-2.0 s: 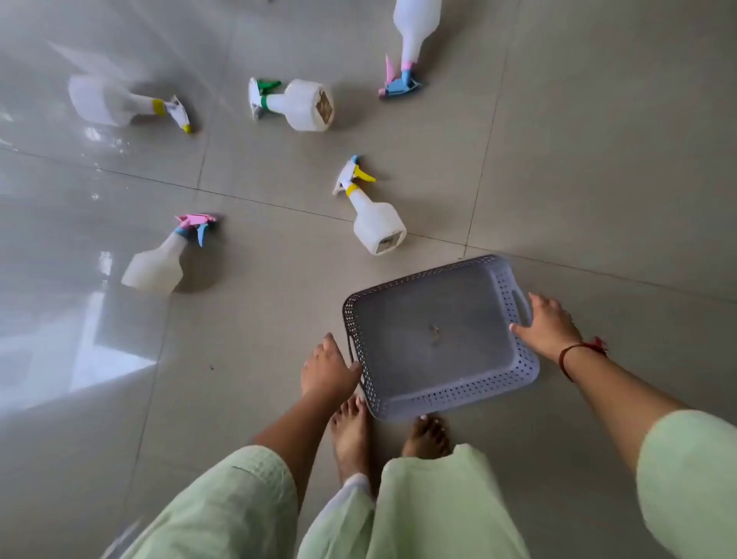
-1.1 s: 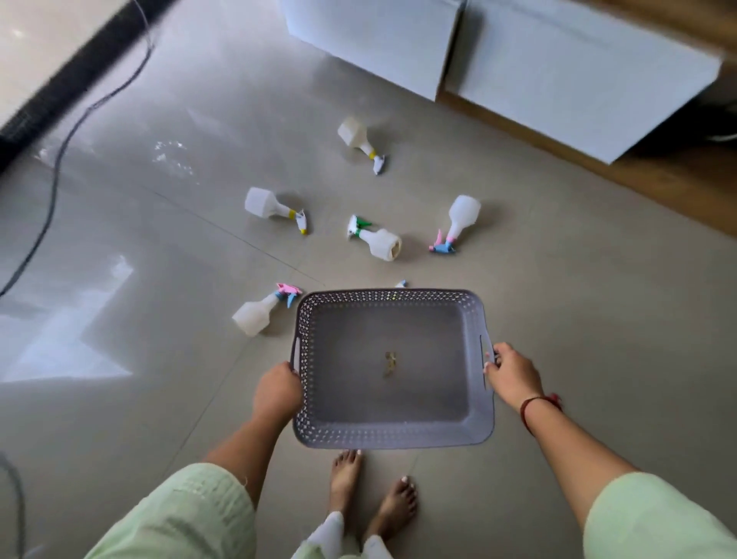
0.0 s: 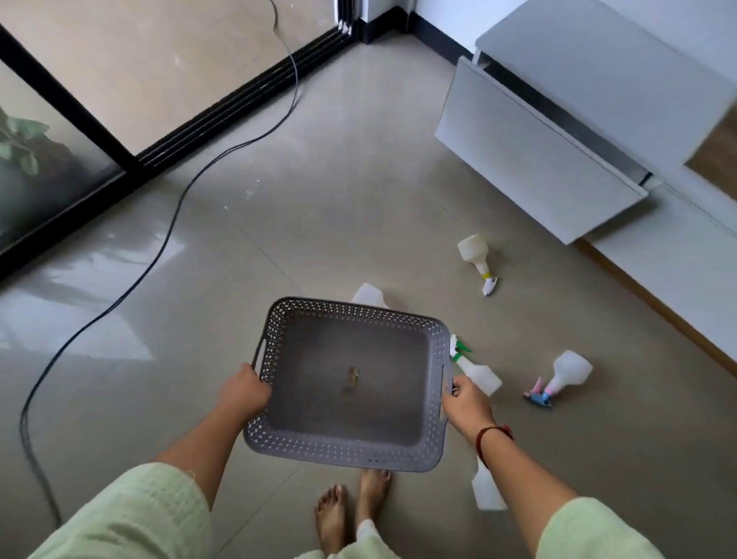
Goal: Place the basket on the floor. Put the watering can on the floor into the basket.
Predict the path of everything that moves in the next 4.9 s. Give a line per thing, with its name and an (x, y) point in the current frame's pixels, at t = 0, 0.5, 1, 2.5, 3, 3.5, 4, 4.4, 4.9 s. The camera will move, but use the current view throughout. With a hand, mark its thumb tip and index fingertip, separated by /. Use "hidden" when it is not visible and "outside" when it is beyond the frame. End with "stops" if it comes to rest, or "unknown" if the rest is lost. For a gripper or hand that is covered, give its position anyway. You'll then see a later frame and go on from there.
grey perforated plastic basket: (349, 383) (290, 361) stops
spray bottle with pink head and blue trigger: (342, 423) (342, 423) (342, 423) (354, 414) (340, 375) (273, 386) (258, 394) (252, 393) (251, 394)
left hand: (263, 384)/(249, 381) (224, 379)/(210, 374) (231, 386)/(216, 379) (349, 440)/(332, 407) (339, 411)/(311, 380) (268, 379)/(252, 375) (244, 394)/(239, 401) (244, 397)/(232, 397) (320, 348)/(318, 329)
right hand: (447, 395)/(447, 395) (365, 353)/(363, 354) (339, 356)/(333, 349) (369, 395)/(379, 375) (349, 352)/(355, 353) (259, 380)/(264, 376) (276, 381)/(264, 367) (305, 366)/(298, 350) (380, 331)/(376, 311)

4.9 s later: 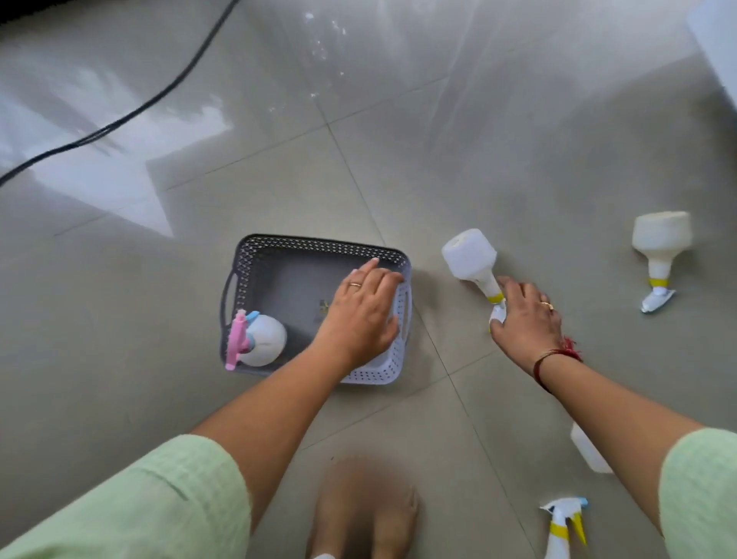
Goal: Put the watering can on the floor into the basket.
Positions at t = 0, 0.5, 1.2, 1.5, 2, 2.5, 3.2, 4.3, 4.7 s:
spray bottle with yellow nozzle and collar: (477, 266) (477, 266) (469, 268) (401, 250) (284, 279) (271, 274) stops
spray bottle with yellow trigger and blue nozzle: (561, 530) (561, 530) (561, 530) (561, 530) (561, 530) (561, 530) (561, 530) outside outside
left hand: (394, 316)/(398, 280) (434, 333)/(440, 301) (400, 332)/(396, 302) (357, 317)/(346, 280) (270, 388)/(261, 356) (264, 380)/(251, 353) (377, 424)/(381, 377) (553, 479)/(561, 450) (545, 480)/(551, 453)
right hand: (500, 321)/(502, 282) (485, 308)/(510, 299) (498, 311)/(503, 302) (448, 281)/(451, 263) (292, 281)/(257, 250) (258, 265)/(249, 266) (429, 346)/(410, 303) (573, 525)/(601, 528) (559, 523)/(582, 517)

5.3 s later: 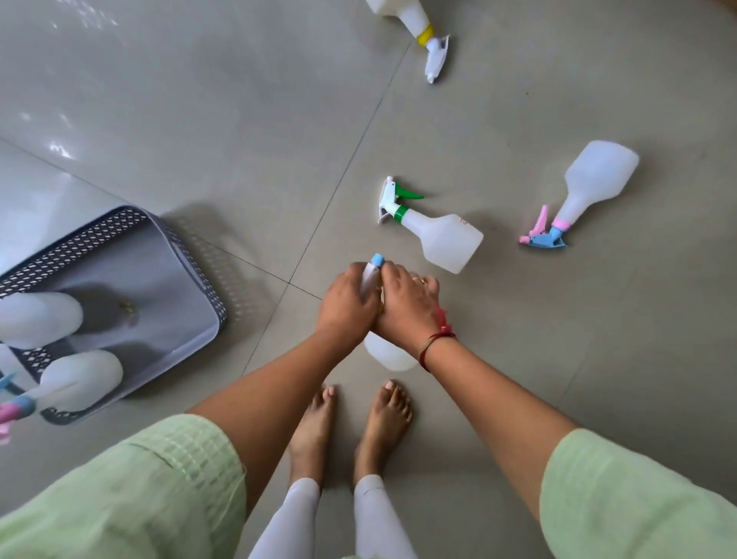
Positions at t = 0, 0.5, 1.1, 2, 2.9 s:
spray bottle with yellow trigger and blue nozzle: (386, 328) (290, 299) (231, 295) outside outside
spray bottle with green trigger: (435, 233) (435, 233) (426, 219) outside outside
left hand: (375, 283)/(367, 271) (303, 270)/(297, 262) (275, 258)/(273, 248) (10, 387)/outside (43, 374)/(26, 368)
right hand: (373, 293)/(380, 278) (392, 219)/(418, 191) (350, 225)/(391, 203) outside/(17, 294) outside

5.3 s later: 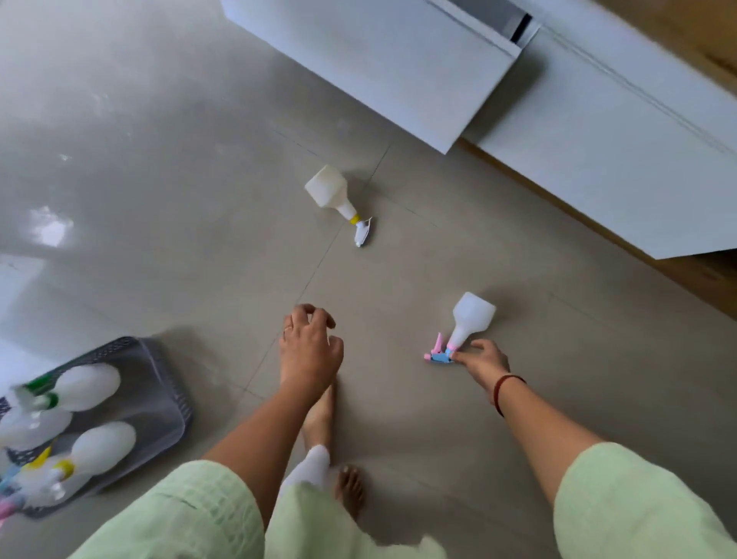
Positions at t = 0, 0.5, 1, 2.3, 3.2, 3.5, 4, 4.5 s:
spray bottle with blue head and pink trigger: (466, 324) (470, 323) (473, 321) (294, 270) (279, 303) (216, 342) (107, 448) (105, 438)
cream spray bottle with white head and yellow collar: (337, 199) (337, 199) (337, 199) (337, 199) (322, 234) (234, 280) (84, 401) (91, 388)
left hand: (328, 338)/(327, 325) (366, 324)/(366, 318) (355, 321)/(358, 315) (293, 273)/(286, 257) (269, 303)/(265, 295) (203, 350)/(194, 339) (93, 462)/(76, 455) (87, 451)/(80, 447)

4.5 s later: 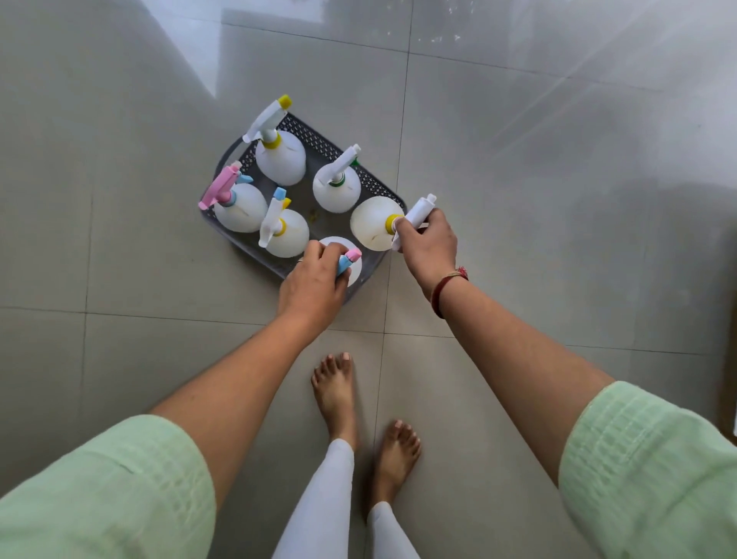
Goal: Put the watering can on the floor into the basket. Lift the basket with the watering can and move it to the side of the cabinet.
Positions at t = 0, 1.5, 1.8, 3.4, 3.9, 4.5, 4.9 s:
grey perforated plastic basket: (305, 210) (305, 210) (305, 210) (317, 226) (317, 221) (330, 218) (386, 208)
spray bottle with blue head and pink trigger: (340, 260) (376, 352) stops
left hand: (346, 267)/(339, 253) (331, 244)/(305, 191) (282, 127)/(256, 58) unknown
right hand: (398, 218)/(410, 215) (399, 210)/(421, 224) (433, 198)/(445, 211) (368, 265)/(365, 263) (385, 253)/(380, 248) (421, 288)/(416, 283) (516, 305)/(504, 301)

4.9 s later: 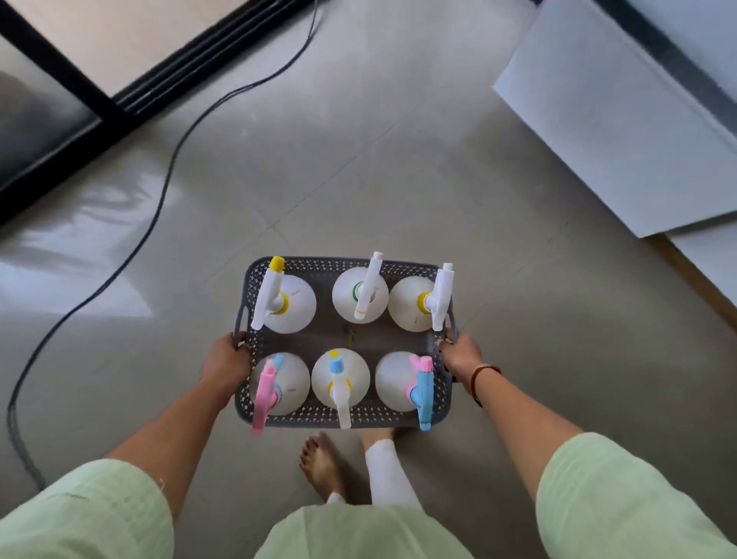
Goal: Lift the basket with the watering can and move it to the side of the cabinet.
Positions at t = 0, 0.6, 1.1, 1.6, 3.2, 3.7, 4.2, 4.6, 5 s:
grey perforated plastic basket: (346, 341) (444, 271) (505, 238) (532, 252) (561, 345) (564, 348) (608, 348) stops
spray bottle with pink head and blue trigger: (276, 385) (276, 385) (276, 385) (276, 385) (276, 385) (276, 385) (602, 308) (619, 310) (646, 306)
spray bottle with blue head and pink trigger: (405, 383) (405, 383) (405, 383) (405, 383) (405, 383) (405, 383) (590, 363) (579, 365) (582, 364)
left hand: (246, 349)/(257, 342) (363, 247)/(365, 244) (446, 180)/(447, 182) (486, 198)/(485, 200) (603, 296)/(600, 299) unknown
right hand: (440, 338)/(437, 335) (535, 286)/(527, 289) (586, 283)/(574, 283) (602, 300)/(593, 301) (533, 390)/(525, 391) (547, 395)/(537, 403) (612, 368)/(578, 372) (597, 378)/(574, 386) (606, 375)/(568, 379)

